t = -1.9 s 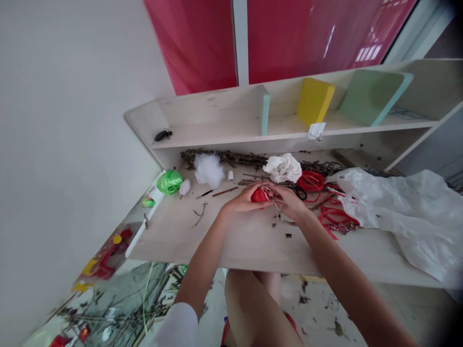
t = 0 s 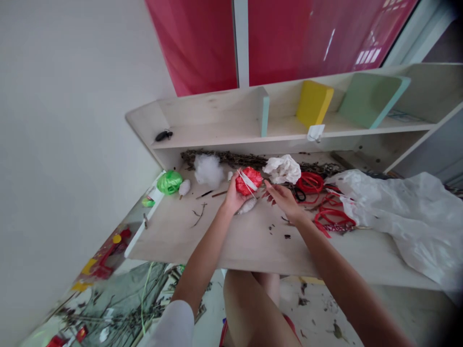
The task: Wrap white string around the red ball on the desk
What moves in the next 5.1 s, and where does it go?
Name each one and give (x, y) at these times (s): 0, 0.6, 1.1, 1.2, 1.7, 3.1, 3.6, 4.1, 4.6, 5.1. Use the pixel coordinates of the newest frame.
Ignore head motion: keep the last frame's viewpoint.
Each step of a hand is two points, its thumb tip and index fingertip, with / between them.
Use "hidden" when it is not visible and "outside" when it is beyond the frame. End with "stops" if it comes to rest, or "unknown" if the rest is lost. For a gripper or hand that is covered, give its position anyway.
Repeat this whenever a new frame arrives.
red ball: (249, 180) (254, 186) (252, 182) (248, 181) (249, 183) (238, 177) (241, 177) (239, 176) (243, 179) (238, 176)
white string: (252, 184) (256, 189) (254, 186) (252, 187) (256, 187) (247, 184) (248, 183) (247, 187) (248, 192) (249, 187)
left hand: (238, 170)/(245, 170) (245, 172)/(256, 177) (246, 171)/(252, 172) (248, 172)/(250, 173) (251, 175)/(250, 178) (224, 169)/(237, 167) (224, 169)/(240, 169) (226, 170)/(247, 174) (232, 168)/(249, 173) (228, 170)/(248, 173)
right hand: (264, 185)/(267, 194) (268, 184)/(270, 194) (272, 181)/(273, 193) (266, 184)/(267, 193) (262, 191)/(262, 198) (259, 192)/(260, 198) (259, 191)/(263, 198) (261, 191)/(263, 197) (267, 187)/(273, 196) (276, 179)/(277, 186)

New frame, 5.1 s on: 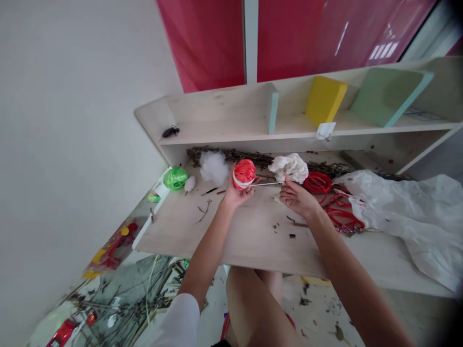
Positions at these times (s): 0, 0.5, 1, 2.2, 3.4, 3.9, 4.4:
red ball: (244, 173) (263, 193) (267, 190) (253, 178) (248, 177) (256, 183) (262, 185)
white string: (255, 185) (254, 196) (274, 190) (259, 182) (252, 185) (257, 191) (263, 187)
left hand: (234, 167)/(253, 170) (259, 178)/(265, 181) (273, 200)/(267, 178) (253, 172)/(252, 175) (239, 172)/(256, 174) (251, 176)/(264, 184) (254, 172)/(262, 180)
right hand: (283, 177)/(283, 184) (281, 181)/(284, 186) (280, 181)/(284, 185) (263, 194)/(263, 198) (264, 189)/(269, 196) (267, 187)/(272, 196) (274, 183)/(279, 195)

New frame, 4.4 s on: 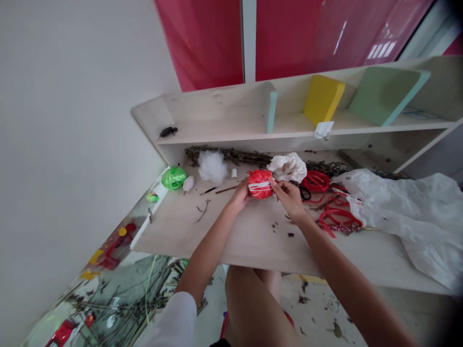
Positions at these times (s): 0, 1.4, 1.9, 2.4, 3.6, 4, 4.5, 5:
white string: (262, 186) (263, 177) (258, 174) (260, 174) (261, 175) (263, 177) (259, 178) (264, 180)
left hand: (252, 171)/(261, 179) (248, 170)/(260, 174) (241, 168)/(263, 176) (243, 168)/(264, 175) (247, 169)/(258, 174) (247, 170)/(260, 174) (242, 171)/(260, 176) (258, 177)/(257, 179)

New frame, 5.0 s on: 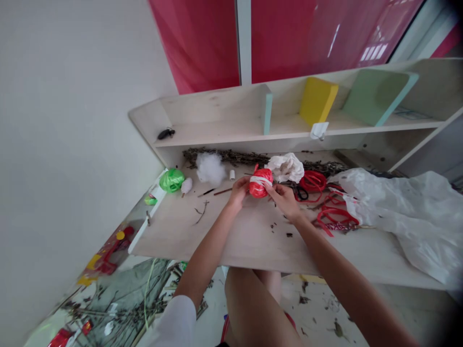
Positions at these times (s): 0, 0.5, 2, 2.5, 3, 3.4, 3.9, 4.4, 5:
red ball: (260, 183) (259, 183) (256, 182) (256, 182) (256, 182) (257, 182) (258, 182) (249, 178) (250, 176)
right hand: (265, 185)/(270, 197) (267, 184)/(273, 196) (266, 192)/(268, 189) (267, 194)/(266, 192) (266, 196)/(265, 193) (268, 194)/(267, 191) (271, 188)/(272, 185) (269, 184)/(271, 189) (272, 180)/(274, 189)

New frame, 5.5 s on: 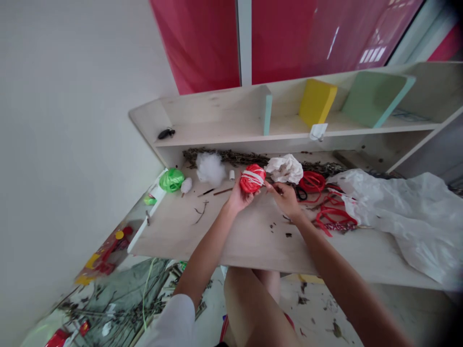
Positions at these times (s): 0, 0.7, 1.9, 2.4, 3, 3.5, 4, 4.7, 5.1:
red ball: (252, 178) (263, 184) (259, 180) (262, 182) (254, 179) (244, 176) (250, 177) (245, 175) (250, 179)
white string: (256, 177) (265, 184) (262, 178) (263, 182) (258, 180) (252, 177) (256, 176) (252, 174) (254, 181)
left hand: (240, 173)/(259, 177) (257, 175)/(263, 179) (246, 171)/(264, 178) (264, 180)/(264, 181) (252, 174)/(254, 176) (229, 169)/(246, 171) (236, 168)/(250, 173) (235, 171)/(251, 170) (241, 171)/(257, 176)
right hand: (266, 185)/(269, 194) (266, 184)/(277, 197) (270, 182)/(273, 195) (267, 184)/(272, 196) (264, 188)/(268, 192) (272, 182)/(273, 191) (285, 173)/(288, 184) (270, 182)/(275, 194) (267, 184)/(271, 194)

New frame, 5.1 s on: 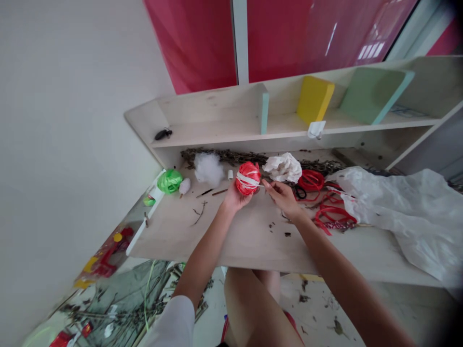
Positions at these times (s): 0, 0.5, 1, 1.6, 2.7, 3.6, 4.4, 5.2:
red ball: (248, 178) (268, 205) (261, 191) (251, 183) (250, 177) (242, 175) (251, 179) (245, 178)
white string: (252, 181) (263, 205) (263, 191) (256, 184) (254, 179) (247, 178) (253, 180) (249, 177)
left hand: (239, 171)/(255, 175) (266, 192)/(267, 192) (265, 199)/(265, 178) (258, 189)/(250, 174) (245, 170)/(249, 173) (228, 167)/(245, 170) (236, 168)/(248, 171) (234, 167)/(237, 167)
right hand: (265, 183)/(269, 194) (270, 182)/(272, 187) (268, 181)/(269, 181) (261, 187)/(263, 187) (262, 186)/(265, 193) (264, 185)/(268, 182) (261, 188)/(264, 186) (268, 182)/(269, 190)

